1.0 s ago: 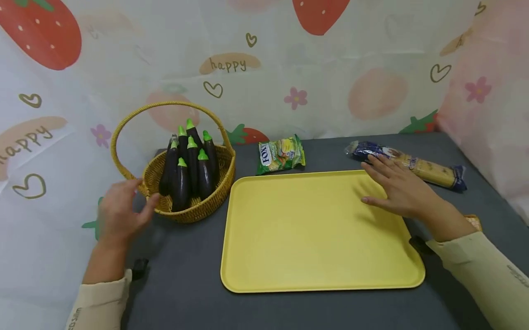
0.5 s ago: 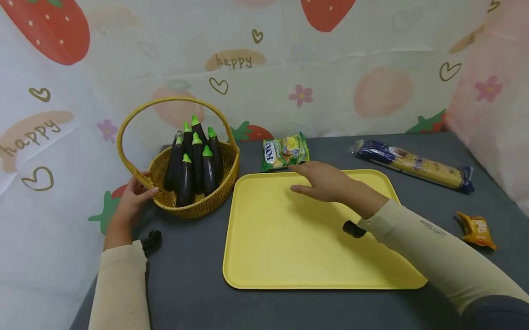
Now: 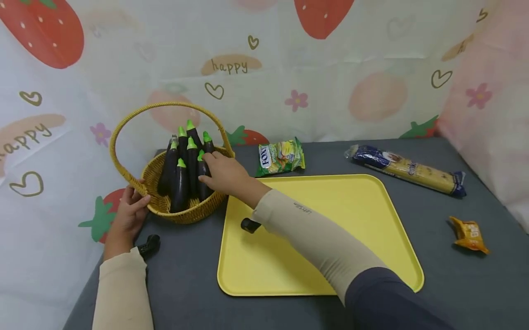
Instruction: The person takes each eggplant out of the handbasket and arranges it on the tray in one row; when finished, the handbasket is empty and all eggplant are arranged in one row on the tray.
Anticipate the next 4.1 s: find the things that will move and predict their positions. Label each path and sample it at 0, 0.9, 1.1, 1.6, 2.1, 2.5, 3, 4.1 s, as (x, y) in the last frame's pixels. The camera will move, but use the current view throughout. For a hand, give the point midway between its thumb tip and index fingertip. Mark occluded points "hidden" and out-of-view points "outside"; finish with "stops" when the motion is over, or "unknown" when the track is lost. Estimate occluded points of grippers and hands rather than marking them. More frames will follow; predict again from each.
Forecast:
dark purple eggplant with green stem: (204, 179) (206, 166) (227, 183) (240, 208) (231, 213) stops
dark purple eggplant with green stem: (179, 188) (179, 188) (179, 188) (179, 188) (179, 188) (179, 188) (177, 187) (237, 175)
right hand: (205, 169) (210, 155) (227, 169) (239, 189) (236, 193) (207, 170) (183, 176) (239, 165)

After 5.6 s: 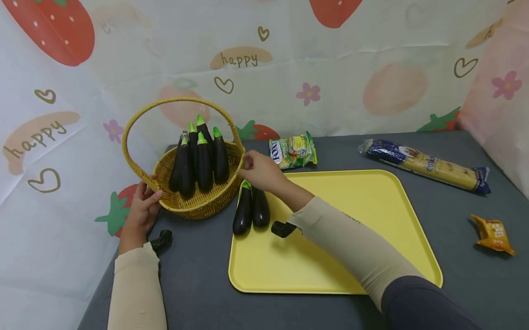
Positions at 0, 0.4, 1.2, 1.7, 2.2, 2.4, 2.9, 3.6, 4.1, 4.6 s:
dark purple eggplant with green stem: (221, 159) (219, 154) (216, 151) (210, 157) (249, 171) (268, 176) (280, 199) (280, 209) stops
right hand: (239, 165) (218, 148) (220, 146) (214, 143) (249, 157) (267, 163) (278, 183) (276, 190) stops

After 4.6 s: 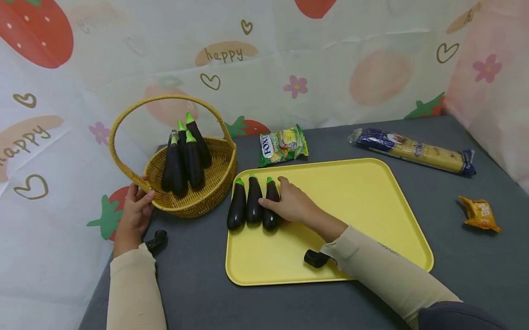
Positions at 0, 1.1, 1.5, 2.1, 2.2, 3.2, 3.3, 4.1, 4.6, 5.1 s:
dark purple eggplant with green stem: (194, 163) (193, 160) (193, 162) (203, 156) (215, 156) (288, 189) (288, 190) (286, 195) (287, 197) (288, 199)
right hand: (267, 185) (198, 154) (199, 155) (207, 147) (217, 146) (281, 175) (280, 177) (279, 174) (224, 154) (210, 144)

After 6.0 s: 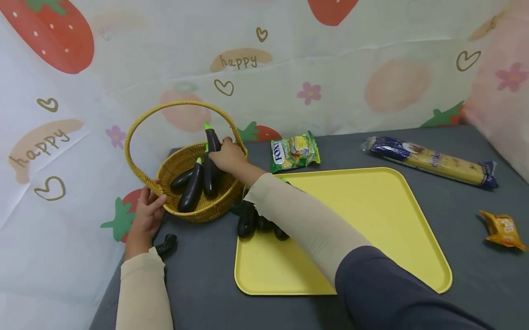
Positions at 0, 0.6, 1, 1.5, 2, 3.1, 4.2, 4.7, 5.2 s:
dark purple eggplant with green stem: (214, 147) (258, 170) (310, 187) (323, 207) (322, 216) (328, 220) stops
dark purple eggplant with green stem: (211, 177) (211, 177) (211, 177) (211, 177) (211, 177) (211, 177) (219, 172) (241, 170) (288, 172)
right hand: (218, 148) (256, 164) (300, 177) (313, 199) (311, 202) (229, 161) (214, 164) (228, 161) (274, 160)

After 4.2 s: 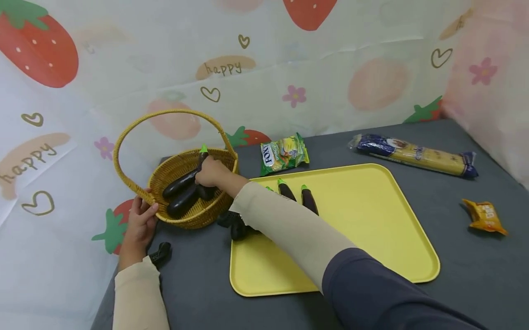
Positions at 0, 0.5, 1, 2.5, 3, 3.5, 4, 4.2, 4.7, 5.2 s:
dark purple eggplant with green stem: (205, 175) (222, 171) (269, 170) (324, 191) (323, 197) (324, 200) (322, 198) stops
right hand: (205, 170) (218, 166) (263, 162) (315, 173) (315, 180) (315, 178) (257, 163) (216, 166) (178, 189) (188, 193)

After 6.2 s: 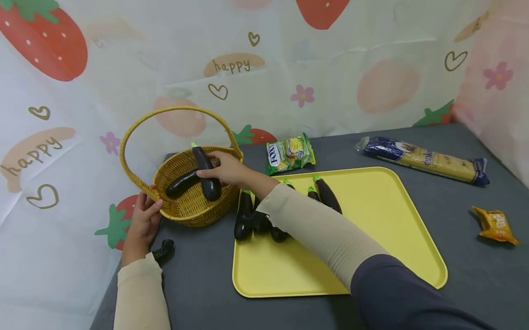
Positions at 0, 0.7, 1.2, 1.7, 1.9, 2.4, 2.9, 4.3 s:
dark purple eggplant with green stem: (207, 174) (280, 169) (338, 172) (349, 192) (350, 197) (349, 197) (347, 201) (348, 202)
right hand: (204, 164) (274, 162) (327, 161) (339, 179) (339, 182) (339, 182) (339, 179) (206, 170)

